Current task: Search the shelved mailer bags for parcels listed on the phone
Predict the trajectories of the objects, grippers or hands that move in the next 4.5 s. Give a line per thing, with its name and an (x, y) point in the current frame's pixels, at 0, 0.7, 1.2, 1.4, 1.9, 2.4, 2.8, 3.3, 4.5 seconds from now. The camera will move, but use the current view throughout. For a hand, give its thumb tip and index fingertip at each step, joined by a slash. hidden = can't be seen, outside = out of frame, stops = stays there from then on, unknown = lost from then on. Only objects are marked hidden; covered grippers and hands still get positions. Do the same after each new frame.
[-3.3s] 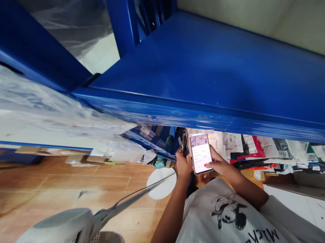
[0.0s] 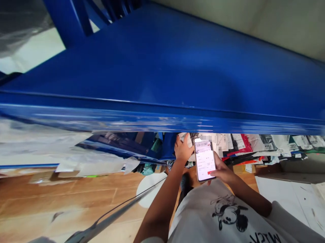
smartphone: (205, 160) (218, 169) (212, 177) (220, 182) (240, 194) (243, 193) (245, 190) (246, 195) (245, 199)
left hand: (194, 145)/(187, 135) (195, 165)/(203, 163) unknown
right hand: (209, 176)/(204, 153) (223, 179)/(213, 160) (219, 186)/(208, 172) (231, 191)/(216, 177) (244, 200)/(234, 187) (242, 192)/(237, 186) (242, 184)/(234, 179) (247, 197)/(239, 189) (251, 197)/(243, 198)

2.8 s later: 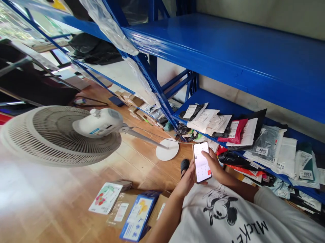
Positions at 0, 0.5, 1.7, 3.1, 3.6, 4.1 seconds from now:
smartphone: (202, 161) (199, 162) (196, 164) (190, 169) (183, 168) (203, 161)
left hand: (196, 163)/(199, 154) (195, 165)/(196, 153) (192, 177)/(193, 153) (182, 190)/(186, 160) (185, 188)/(185, 161) (174, 173)/(174, 171)
right hand: (201, 152)/(200, 150) (198, 163)/(198, 157) (201, 166)/(196, 163) (194, 175)/(192, 161) unknown

